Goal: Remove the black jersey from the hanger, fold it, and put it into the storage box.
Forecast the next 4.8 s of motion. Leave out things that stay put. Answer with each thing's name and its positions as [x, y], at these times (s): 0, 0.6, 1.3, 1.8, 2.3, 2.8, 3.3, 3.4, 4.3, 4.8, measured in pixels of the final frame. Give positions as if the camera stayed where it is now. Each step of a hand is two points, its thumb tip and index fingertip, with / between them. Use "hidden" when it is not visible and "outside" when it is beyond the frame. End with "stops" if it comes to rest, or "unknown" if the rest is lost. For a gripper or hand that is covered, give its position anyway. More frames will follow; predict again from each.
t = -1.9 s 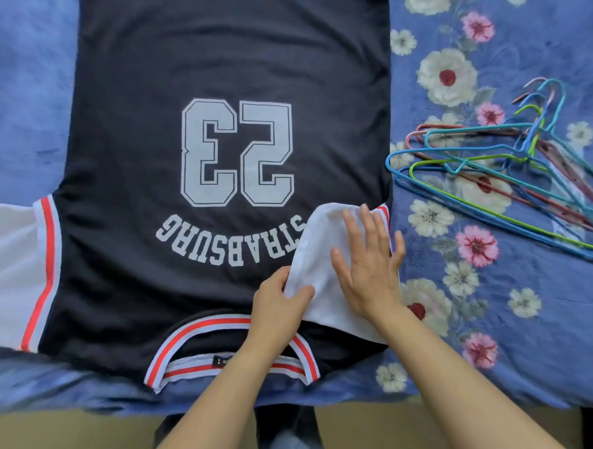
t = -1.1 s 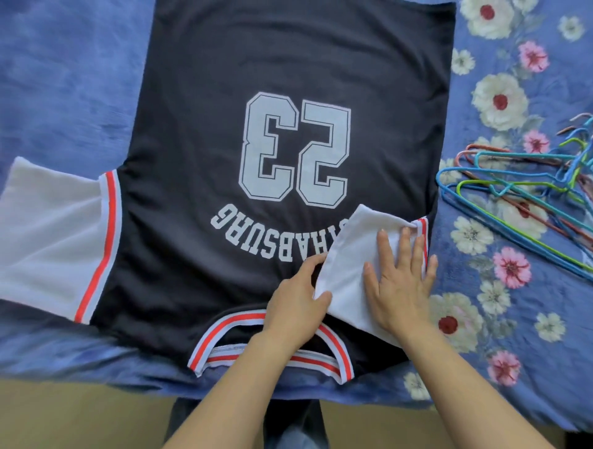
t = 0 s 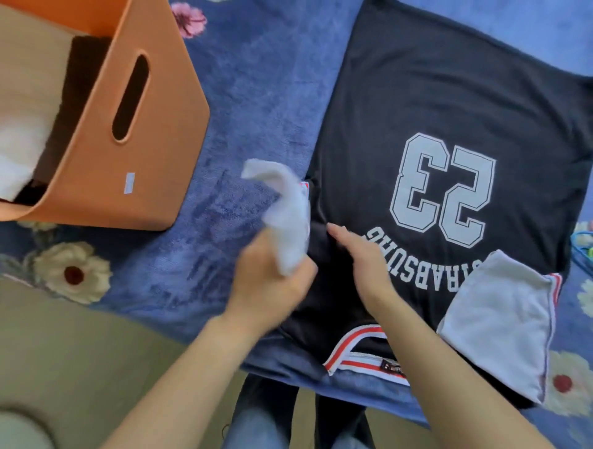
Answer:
black number 23 jersey: [435, 204] [445, 209] [437, 215] [473, 291] [502, 256] [445, 220] [449, 209] [451, 207] [446, 209] [459, 213]
left hand: [305, 250]/[308, 250] [305, 345]/[306, 298] [308, 336]/[335, 304] [366, 401]/[360, 394] [406, 213]/[403, 230] [359, 127]/[329, 110] [347, 93]/[331, 96] [358, 103]/[333, 87] [317, 263]/[300, 255] [323, 241]/[325, 250]
right hand: [337, 233]/[325, 222] [374, 258]/[377, 237] [491, 382]/[461, 329] [550, 434]/[556, 433] outside [550, 179]/[565, 169] [581, 160]/[580, 159] [565, 162]/[587, 148] [542, 308]/[555, 304] [554, 321]/[561, 320]

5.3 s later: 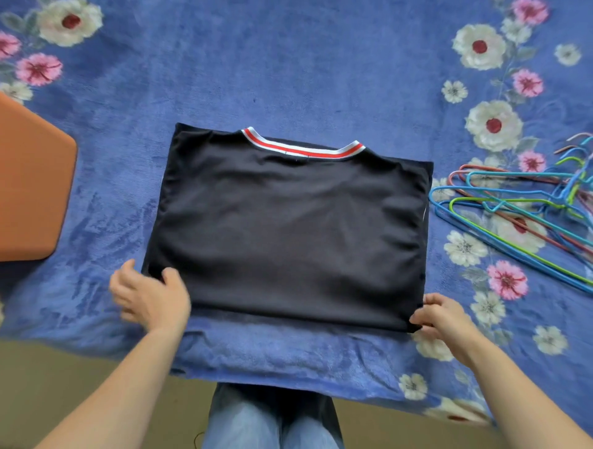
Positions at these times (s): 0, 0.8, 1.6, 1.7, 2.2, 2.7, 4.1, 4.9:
black number 23 jersey: [292, 231] [256, 214] [221, 212] [221, 212] [226, 219] [226, 219] [235, 245] [222, 184]
left hand: [168, 273]/[139, 264] [257, 207]/[278, 208] [159, 237]/[165, 226] [166, 235]/[164, 227] [149, 251]/[145, 239] [204, 203]/[209, 174] [152, 261]/[191, 251] [177, 185]/[170, 182]
right hand: [413, 322]/[417, 311] [303, 194]/[305, 163] [210, 278]/[209, 283] [247, 263]/[255, 275] [267, 299]/[275, 298] [255, 273]/[286, 289] [316, 292]/[273, 268] [267, 178]/[289, 201]

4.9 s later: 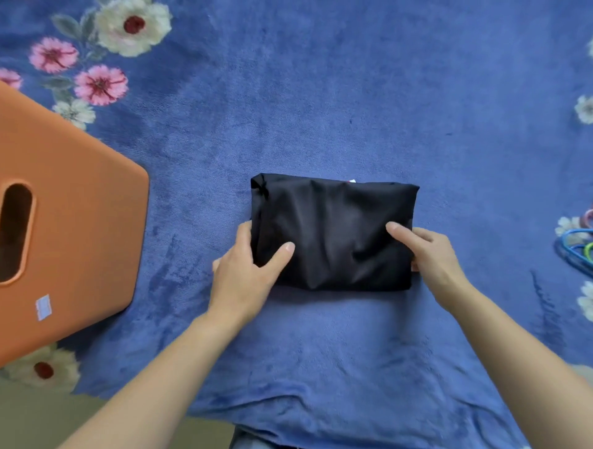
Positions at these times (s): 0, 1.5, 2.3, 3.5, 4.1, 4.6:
black number 23 jersey: [334, 233] [323, 321] outside outside outside outside
left hand: [290, 242]/[272, 231] [132, 260]/[177, 312] outside outside outside unknown
right hand: [384, 225]/[407, 251] [463, 218]/[516, 281] outside outside outside unknown

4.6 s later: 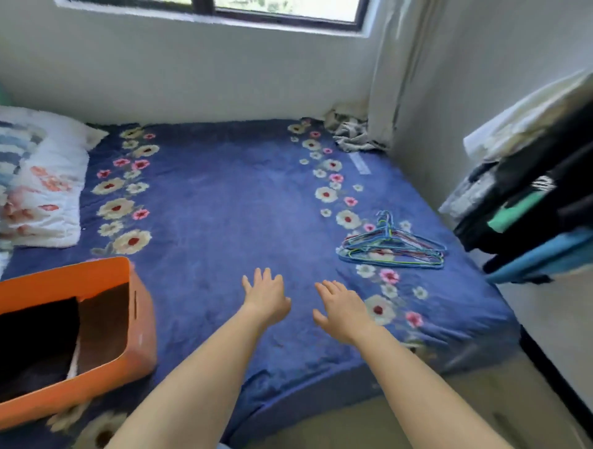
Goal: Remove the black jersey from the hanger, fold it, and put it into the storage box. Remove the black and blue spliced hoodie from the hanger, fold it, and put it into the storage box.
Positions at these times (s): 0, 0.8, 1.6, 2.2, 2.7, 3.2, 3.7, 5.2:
black and blue spliced hoodie: [551, 259] [551, 259] outside outside outside outside [453, 206] [336, 281]
thin pale teal hanger: hidden outside outside outside outside outside outside [411, 214]
left hand: [287, 296]/[278, 279] outside outside outside outside outside [545, 68]/[483, 86] [358, 219]/[344, 228]
right hand: [313, 307]/[318, 279] outside outside outside outside outside outside [413, 218]/[414, 218]

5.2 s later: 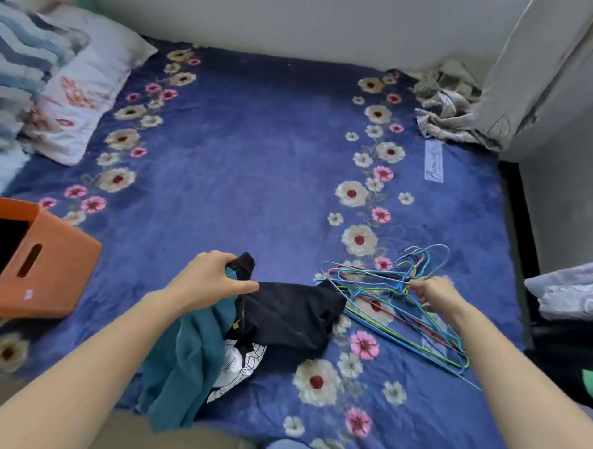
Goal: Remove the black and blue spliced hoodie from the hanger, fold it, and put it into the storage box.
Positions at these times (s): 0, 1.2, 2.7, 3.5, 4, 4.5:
black and blue spliced hoodie: [232, 333] [58, 280] [202, 169] [238, 253] [234, 264] [231, 284]
thin pale teal hanger: [410, 285] [386, 295] stops
left hand: [257, 280]/[233, 283] outside [73, 176]/[91, 159] [150, 324]/[145, 333] [144, 342]/[142, 344] [181, 281]/[166, 264]
right hand: [413, 292]/[412, 293] [148, 256]/[154, 262] [311, 202]/[307, 176] [271, 335]/[287, 359] [264, 369]/[265, 373] [272, 300]/[276, 308]

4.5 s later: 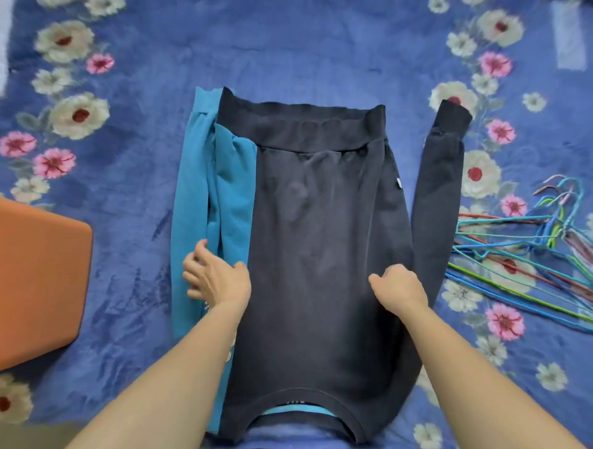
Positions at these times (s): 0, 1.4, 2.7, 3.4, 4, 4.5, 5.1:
black and blue spliced hoodie: [306, 259] [300, 204] [303, 229] [295, 240] [290, 237] [292, 238] [262, 244]
left hand: [235, 266]/[206, 244] [265, 122]/[253, 101] [293, 177]/[319, 178] [297, 180]/[302, 177] [276, 148]/[276, 144] [166, 175]/[160, 173] outside/[11, 158]
right hand: [377, 278]/[382, 287] [347, 135]/[356, 113] [367, 221]/[357, 210] [363, 341]/[358, 331] [348, 242]/[353, 218] [269, 196]/[268, 163] [265, 206]/[265, 171]

